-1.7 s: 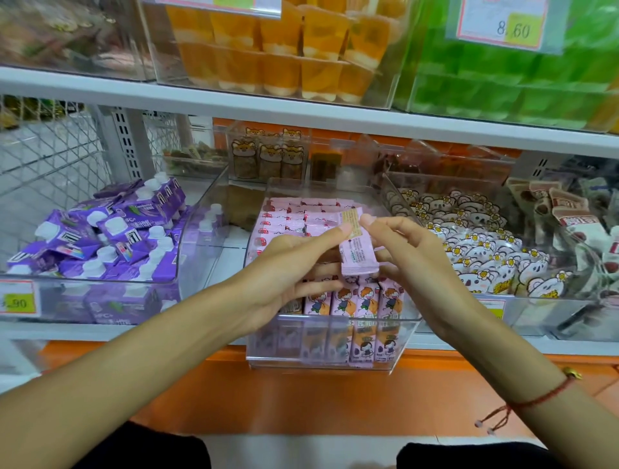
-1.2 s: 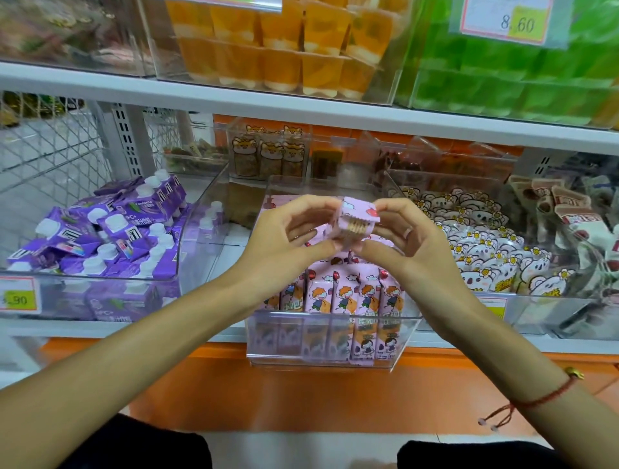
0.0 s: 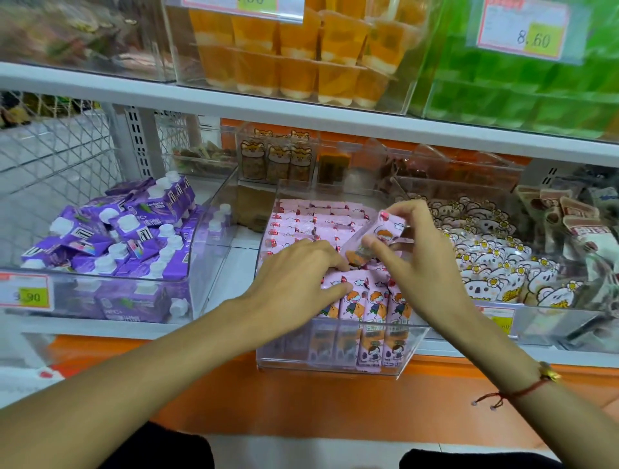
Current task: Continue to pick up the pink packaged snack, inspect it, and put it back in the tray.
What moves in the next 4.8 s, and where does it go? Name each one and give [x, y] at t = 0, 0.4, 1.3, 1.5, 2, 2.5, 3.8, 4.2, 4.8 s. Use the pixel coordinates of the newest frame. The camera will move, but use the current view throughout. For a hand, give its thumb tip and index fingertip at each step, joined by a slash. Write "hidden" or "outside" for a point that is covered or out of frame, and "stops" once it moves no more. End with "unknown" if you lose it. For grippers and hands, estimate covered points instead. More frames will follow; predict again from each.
pink cartoon snack packet: [374, 238] [355, 253] hidden hidden hidden hidden hidden hidden hidden
pink cartoon snack packet: [351, 311] [351, 311] [351, 311] [354, 309] [374, 237] [376, 234] [361, 225] [358, 205] [359, 228]
left hand: [355, 281]/[354, 260] [352, 280]/[346, 262] [343, 278]/[350, 261] [340, 278]/[352, 250] [376, 264]/[366, 229] [364, 242]/[369, 225] [351, 254]/[362, 216] [361, 212]/[347, 205] [360, 228]/[343, 203]
right hand: [365, 236]/[385, 216] [352, 248]/[349, 230] [344, 310]/[347, 279] [346, 310]/[356, 279] [392, 221]/[398, 203] [386, 224]/[383, 200] [360, 254]/[372, 221] [359, 244]/[374, 206] [405, 219]/[401, 209]

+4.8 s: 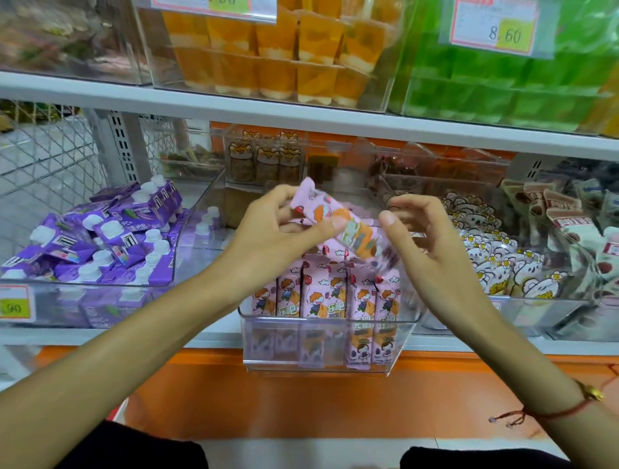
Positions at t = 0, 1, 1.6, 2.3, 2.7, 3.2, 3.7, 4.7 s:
pink cartoon snack packet: [342, 226] [339, 310] stops
pink cartoon snack packet: hidden hidden hidden [331, 197] [339, 241] [349, 223] [348, 224] [341, 213]
left hand: [342, 226]/[327, 201] [337, 217]/[344, 208] [337, 201]/[337, 198] [308, 158]/[309, 163] [312, 205]/[315, 196] [358, 245]/[347, 209] [355, 243]/[348, 215] [342, 229]/[339, 199]
right hand: [387, 216]/[384, 206] [400, 244]/[389, 222] [393, 247]/[390, 232] [386, 218]/[392, 203] [329, 231]/[319, 228] [349, 217]/[348, 222] [346, 223]/[359, 218] [339, 251]/[353, 209]

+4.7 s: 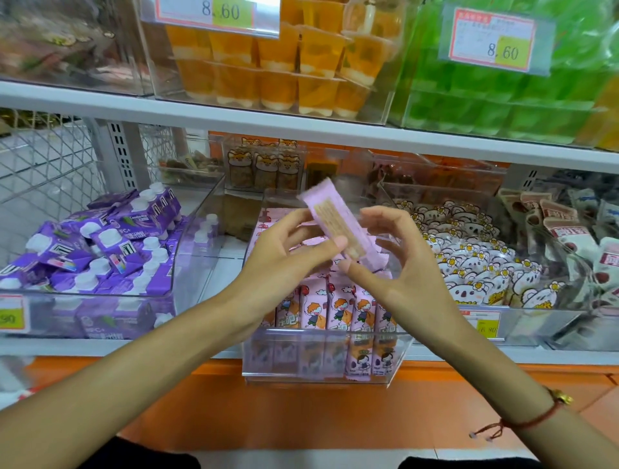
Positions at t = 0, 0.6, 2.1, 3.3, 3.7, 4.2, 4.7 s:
pink cartoon snack packet: [341, 224] [362, 224] [335, 201] hidden hidden hidden hidden
pink cartoon snack packet: hidden hidden hidden [339, 197] [312, 207] [344, 239] [347, 233]
left hand: [342, 241]/[340, 210] [339, 237]/[333, 208] [342, 200]/[332, 184] [332, 170]/[334, 178] [291, 181]/[294, 179] [330, 253]/[331, 219] [335, 248]/[343, 223]
right hand: [340, 263]/[354, 220] [382, 229]/[377, 215] [358, 245]/[352, 227] [347, 289]/[340, 279] [335, 232]/[340, 211] [337, 235]/[339, 233] [347, 234]/[343, 218]

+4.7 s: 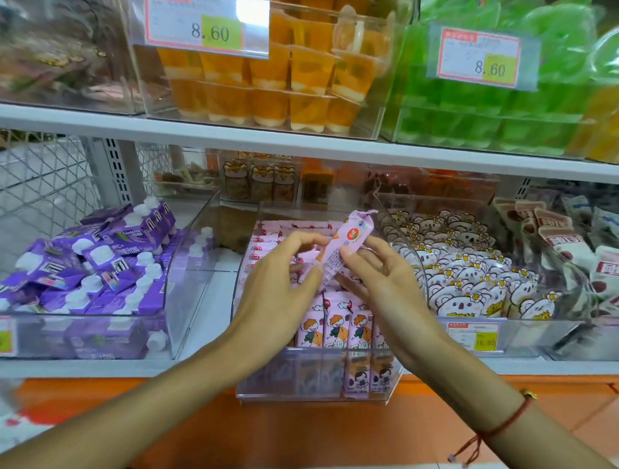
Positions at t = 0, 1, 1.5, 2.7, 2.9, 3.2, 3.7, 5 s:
pink cartoon snack packet: [340, 248] [337, 246] [316, 236] [330, 219] [331, 221] [343, 222] hidden hidden
left hand: [329, 263]/[336, 239] [332, 265]/[336, 224] [321, 244]/[281, 182] [336, 220]/[324, 200] [334, 224]/[325, 209] [347, 224]/[342, 208] [347, 242]/[341, 241] [342, 285]/[342, 247]
right hand: [341, 249]/[336, 233] [344, 248]/[347, 209] [346, 248]/[341, 230] [338, 311]/[322, 289] [337, 315]/[322, 290] [338, 315]/[324, 293] [338, 313]/[323, 292] [342, 252]/[336, 250]

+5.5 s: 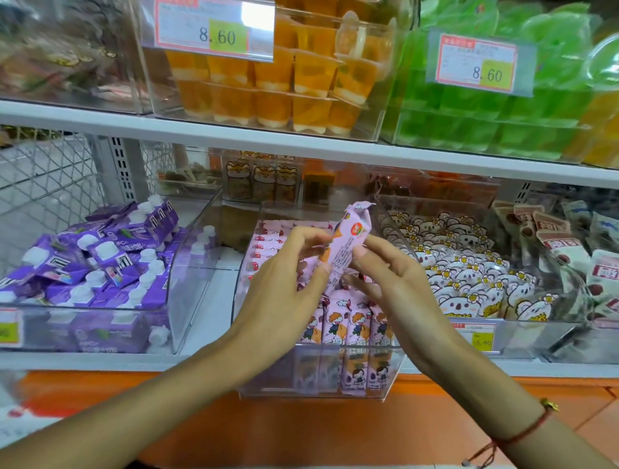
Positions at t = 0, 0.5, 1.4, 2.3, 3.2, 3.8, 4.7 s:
pink cartoon snack packet: [344, 246] [350, 262] [317, 229] [303, 199] [344, 227] hidden hidden
left hand: [334, 263]/[339, 237] [349, 257]/[361, 265] [332, 245]/[320, 237] [298, 209]/[287, 181] [350, 228]/[342, 212] [348, 250]/[344, 248] [306, 228]/[311, 223]
right hand: [353, 249]/[343, 232] [356, 242]/[356, 251] [344, 264]/[349, 218] [330, 294]/[323, 262] [333, 311]/[318, 283] [333, 314]/[318, 293] [325, 275]/[323, 254]

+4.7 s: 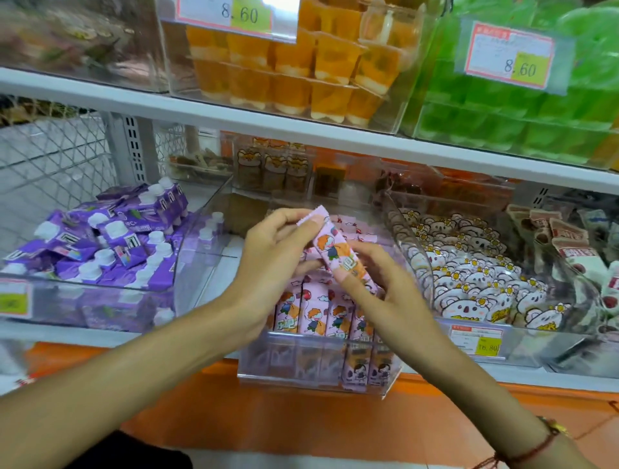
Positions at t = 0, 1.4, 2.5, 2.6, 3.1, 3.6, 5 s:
pink cartoon snack packet: [338, 251] [352, 259] [356, 235] [373, 233] [336, 212] [342, 222] hidden
left hand: [317, 219]/[322, 215] [356, 249]/[365, 261] [351, 242]/[335, 195] [357, 260]/[355, 214] [335, 211]/[328, 189] [349, 228]/[351, 203] [360, 190]/[353, 193]
right hand: [334, 268]/[333, 246] [361, 245]/[352, 252] [381, 241]/[381, 226] [399, 230]/[395, 224] [336, 305]/[332, 271] [336, 307]/[329, 276] [338, 308]/[328, 277]

